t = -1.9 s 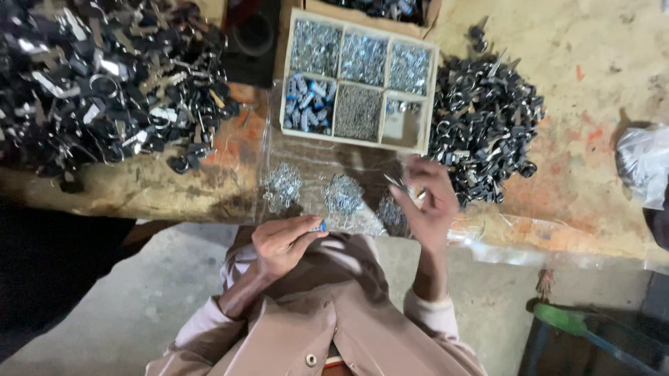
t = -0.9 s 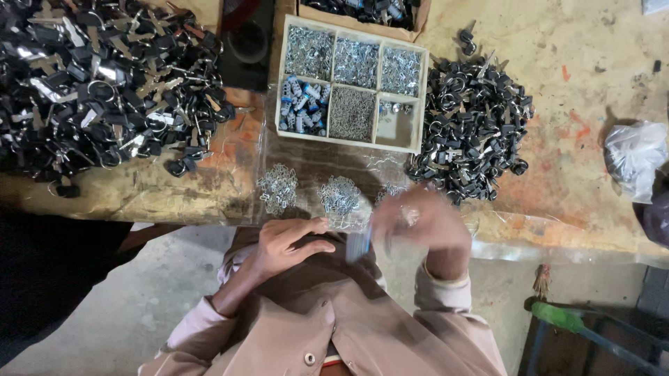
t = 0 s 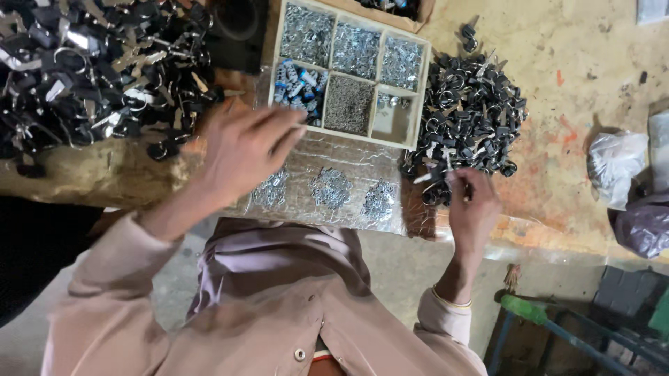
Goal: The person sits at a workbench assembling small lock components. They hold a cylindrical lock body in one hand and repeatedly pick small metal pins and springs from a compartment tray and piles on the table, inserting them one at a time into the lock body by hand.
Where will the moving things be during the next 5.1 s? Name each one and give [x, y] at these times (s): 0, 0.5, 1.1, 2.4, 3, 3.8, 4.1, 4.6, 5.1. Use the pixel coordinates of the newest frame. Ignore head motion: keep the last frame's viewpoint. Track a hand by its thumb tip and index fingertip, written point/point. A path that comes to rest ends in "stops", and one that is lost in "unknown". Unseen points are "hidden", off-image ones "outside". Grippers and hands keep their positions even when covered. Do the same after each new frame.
blue-tipped metal lock cylinder: hidden [312, 80] [346, 99] [344, 99] [339, 100] [345, 94] [345, 95] [343, 102] [340, 100]
black-headed keys on a ring: [439, 174] [439, 176] [369, 153] hidden [362, 133] stops
left hand: [302, 131]/[301, 120] [303, 81]/[301, 70] [344, 107]/[349, 90] [342, 109]/[337, 94] [340, 106]/[335, 94] [336, 101]/[337, 87] [337, 102]/[338, 88] [339, 106]/[337, 93] [338, 105]/[335, 94]
right hand: [452, 174]/[458, 170] [429, 157]/[435, 167] [378, 138]/[380, 128] [355, 96]/[351, 93] [348, 106]/[347, 94] [355, 108]/[357, 96] [361, 100]/[361, 95] [350, 106]/[346, 94] [348, 106]/[343, 94]

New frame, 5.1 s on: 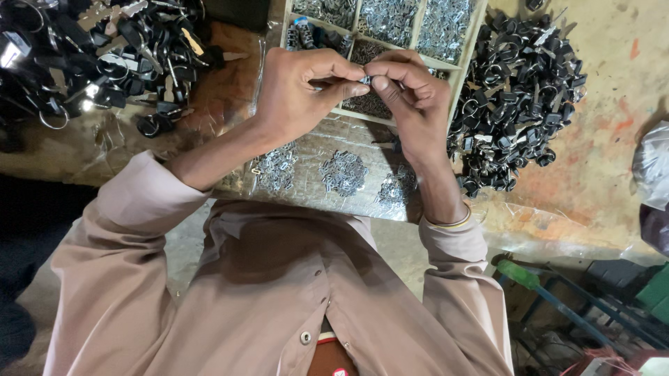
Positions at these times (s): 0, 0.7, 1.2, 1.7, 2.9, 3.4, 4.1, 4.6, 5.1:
blue-tipped metal lock cylinder: [366, 79] [368, 81] [365, 80] [372, 74] [368, 78] [364, 79] [372, 78] [288, 141] [310, 207]
left hand: [363, 85]/[360, 71] [362, 89]/[360, 73] [359, 86]/[357, 72] [361, 81]/[359, 69] [361, 85]/[359, 71] [360, 86]/[358, 71] [363, 81]/[359, 69] [280, 151]/[271, 138] [299, 217]/[298, 204]
right hand: [374, 85]/[370, 70] [377, 83]/[374, 72] [370, 88]/[368, 66] [393, 73]/[398, 69] [380, 83]/[386, 75] [382, 86]/[377, 71] [399, 150]/[402, 141] [298, 224]/[300, 202] [352, 205]/[359, 201]

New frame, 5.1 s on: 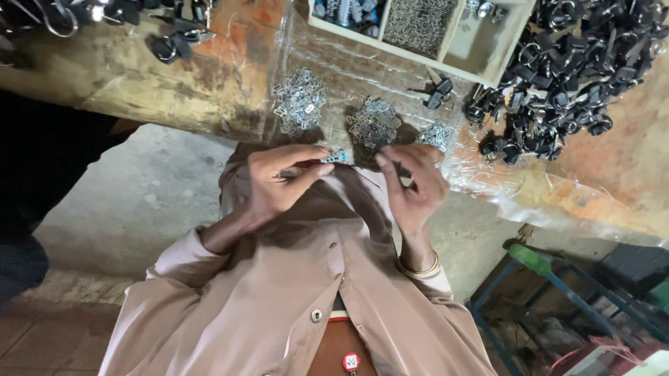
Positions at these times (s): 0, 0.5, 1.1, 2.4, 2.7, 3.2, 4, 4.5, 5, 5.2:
blue-tipped metal lock cylinder: [334, 157] [348, 158] [340, 155] [333, 155] [347, 156] [351, 160] [351, 160] [356, 167] [350, 160] [349, 160]
left hand: [322, 167]/[323, 152] [338, 169]/[338, 154] [327, 166]/[329, 152] [322, 164]/[322, 150] [334, 166]/[336, 152] [336, 173]/[339, 161] [340, 170]/[339, 156] [341, 176]/[344, 164] [338, 171]/[339, 157] [338, 168]/[338, 156]
right hand: [381, 158]/[389, 153] [360, 168]/[385, 150] [352, 170]/[358, 152] [357, 177]/[358, 173] [371, 167]/[366, 152] [356, 174]/[359, 168] [376, 182]/[382, 179] [359, 180]/[370, 171] [386, 175]/[395, 169] [392, 178]/[399, 174]

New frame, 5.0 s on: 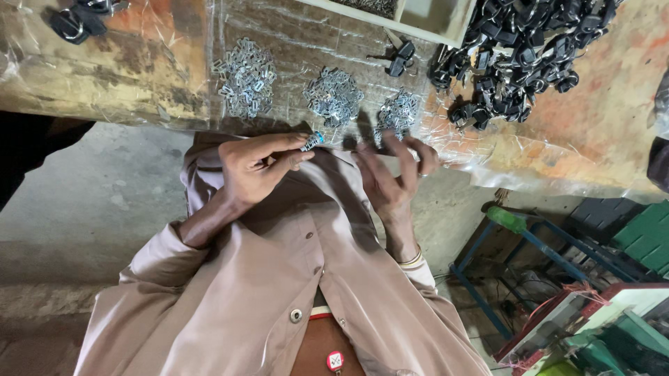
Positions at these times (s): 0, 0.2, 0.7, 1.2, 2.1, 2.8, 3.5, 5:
blue-tipped metal lock cylinder: [313, 141] [311, 140] [312, 140] [302, 140] [307, 134] [311, 157] [304, 148] hidden
left hand: [301, 153]/[300, 139] [300, 150]/[299, 137] [302, 152]/[301, 136] [289, 152]/[289, 139] [296, 147]/[294, 131] [306, 164]/[308, 149] [302, 157]/[297, 142] [302, 170]/[295, 143]
right hand: [354, 153]/[361, 146] [360, 156]/[366, 151] [325, 156]/[327, 148] [306, 159]/[298, 140] [320, 145]/[322, 138] [309, 168]/[322, 151] [395, 76]/[407, 56] unknown

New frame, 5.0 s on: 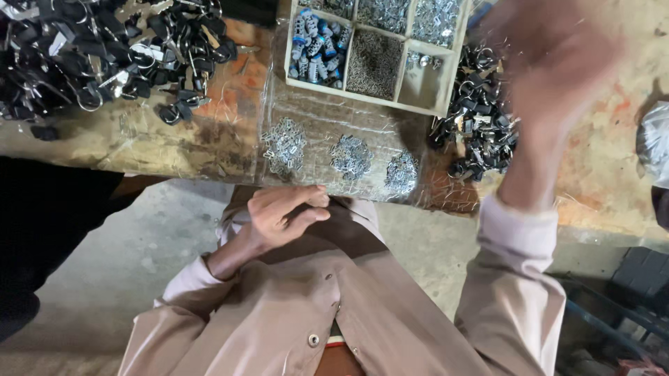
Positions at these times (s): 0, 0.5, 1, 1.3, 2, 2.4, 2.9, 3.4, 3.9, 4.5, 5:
blue-tipped metal lock cylinder: hidden hidden hidden hidden [347, 36] [349, 44] [367, 54] [369, 57] stops
black-headed keys on a ring: hidden hidden [486, 137] [489, 145] [396, 126] stops
left hand: [326, 209]/[322, 187] [298, 351]/[318, 334] outside/[501, 353] [440, 198]/[444, 178] [342, 45]/[346, 30] [347, 49]/[351, 30] [360, 65]/[363, 40] [361, 68]/[364, 46] [361, 70]/[360, 48] stops

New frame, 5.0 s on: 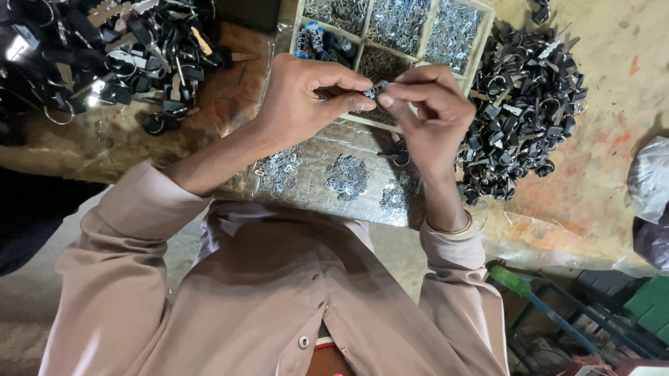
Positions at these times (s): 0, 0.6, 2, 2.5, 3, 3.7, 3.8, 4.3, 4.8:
right hand: [386, 96]/[391, 84] [374, 96]/[372, 88] [394, 88]/[395, 82] [383, 92]/[379, 81] [386, 87]/[387, 73] [382, 89]/[378, 85] [380, 90]/[377, 83] [390, 88]/[398, 82] [386, 86]/[382, 79]

